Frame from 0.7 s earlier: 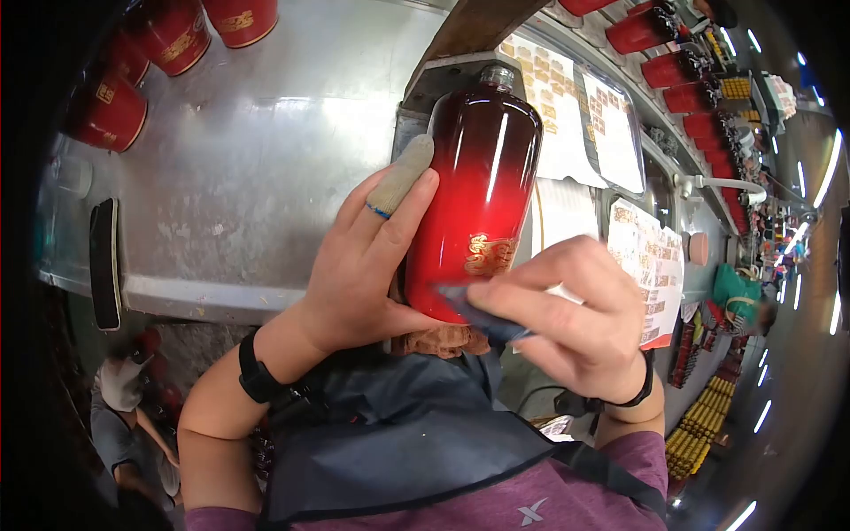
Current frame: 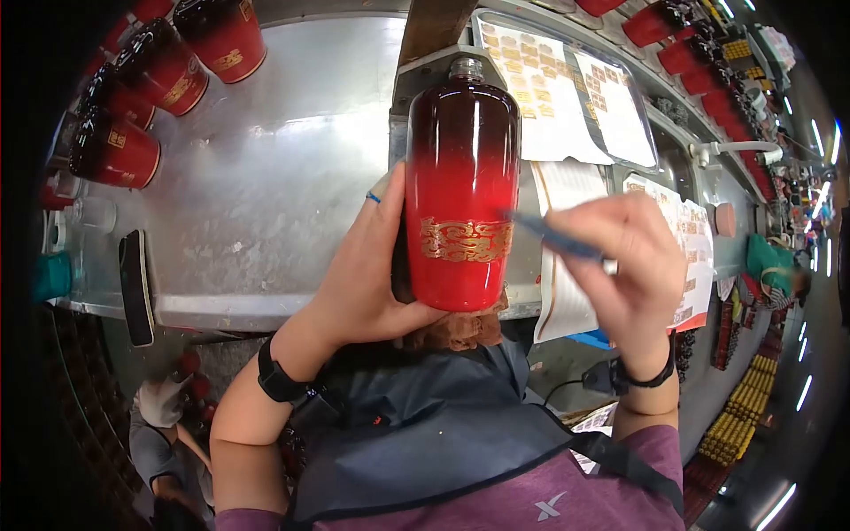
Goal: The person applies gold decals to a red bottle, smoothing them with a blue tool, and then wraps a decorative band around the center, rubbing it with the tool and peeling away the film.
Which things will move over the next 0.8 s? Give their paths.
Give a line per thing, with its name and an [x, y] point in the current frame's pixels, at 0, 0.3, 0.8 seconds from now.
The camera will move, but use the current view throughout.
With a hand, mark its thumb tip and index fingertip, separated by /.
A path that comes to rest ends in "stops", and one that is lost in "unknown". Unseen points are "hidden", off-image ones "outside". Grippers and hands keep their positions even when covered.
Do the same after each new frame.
blue smoothing tool: [558, 239] [503, 262] [482, 256]
right hand: [566, 249]/[559, 208] [524, 313]/[502, 277] [522, 295]/[498, 252]

